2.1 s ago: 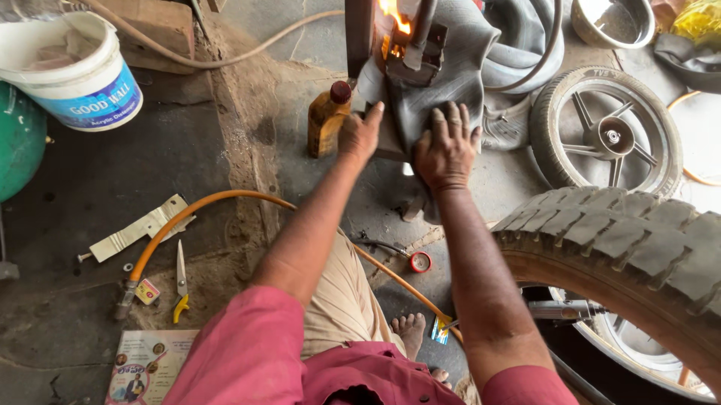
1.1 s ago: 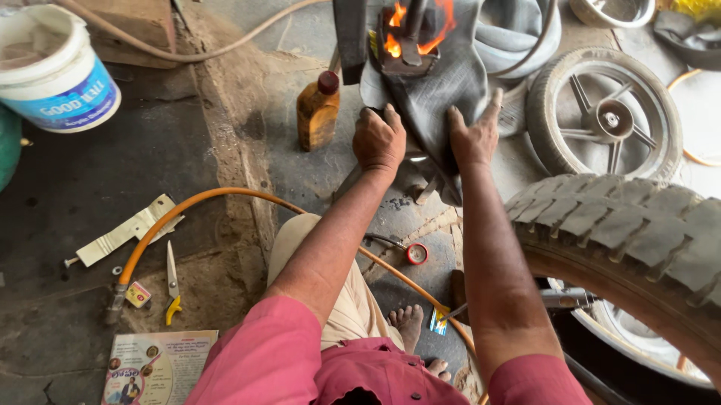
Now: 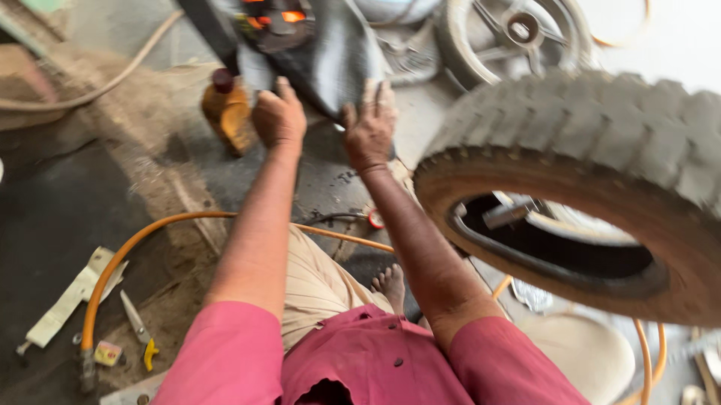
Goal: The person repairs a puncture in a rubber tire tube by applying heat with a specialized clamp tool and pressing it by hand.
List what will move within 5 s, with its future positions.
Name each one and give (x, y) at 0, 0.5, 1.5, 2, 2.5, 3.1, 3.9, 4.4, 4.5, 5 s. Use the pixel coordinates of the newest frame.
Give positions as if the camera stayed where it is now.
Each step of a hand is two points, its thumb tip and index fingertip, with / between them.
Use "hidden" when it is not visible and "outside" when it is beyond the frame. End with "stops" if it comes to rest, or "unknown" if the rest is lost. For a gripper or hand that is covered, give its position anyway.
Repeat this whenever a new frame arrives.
grey rubber inner tube: (333, 62) (349, 87) (353, 78) (342, 59) (339, 57) (340, 62) (336, 61) (327, 40) (332, 40) (335, 46)
left hand: (284, 77)/(278, 102) (292, 70)/(279, 89) (293, 78)/(283, 97) (287, 79)/(280, 97) (286, 81)/(277, 99) (287, 83)/(278, 101) (302, 75)/(276, 102) (293, 75)/(273, 99) (293, 74)/(274, 100) (304, 76)/(277, 100)
right hand: (346, 105)/(374, 79) (407, 259)/(404, 244) (411, 279)/(409, 265) (404, 282)/(402, 272) (399, 288)/(400, 277) (399, 289)/(401, 278) (376, 191)/(376, 192) (297, 76)/(297, 57) (302, 79)/(303, 63) (313, 88)/(308, 77)

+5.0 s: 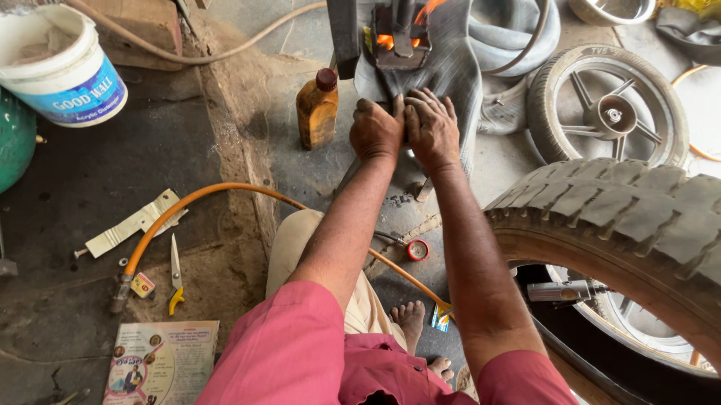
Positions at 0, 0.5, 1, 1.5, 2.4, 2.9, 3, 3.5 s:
left hand: (402, 96)/(369, 110) (401, 97)/(369, 112) (401, 97)/(368, 113) (400, 98)/(371, 115) (401, 97)/(372, 113) (404, 115)/(372, 107) (408, 118)/(385, 107) (415, 110)/(405, 88)
right hand: (409, 108)/(407, 97) (417, 110)/(421, 103) (415, 113)/(423, 103) (417, 113)/(424, 102) (418, 115)/(427, 104) (417, 114)/(429, 99) (417, 114)/(433, 93) (450, 98)/(450, 81)

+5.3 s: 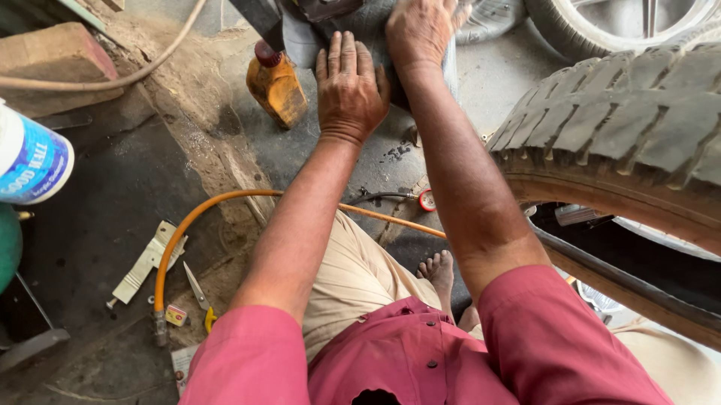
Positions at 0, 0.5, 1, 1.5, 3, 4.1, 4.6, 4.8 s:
grey rubber inner tube: (377, 28) (384, 11) (377, 5) (384, 10) stops
left hand: (379, 65)/(356, 40) (379, 77)/(357, 50) (374, 80)/(353, 55) (376, 81)/(355, 57) (372, 75)/(351, 51) unknown
right hand: (407, 3)/outside (402, 34)/(450, 5) (398, 36)/(444, 11) stops

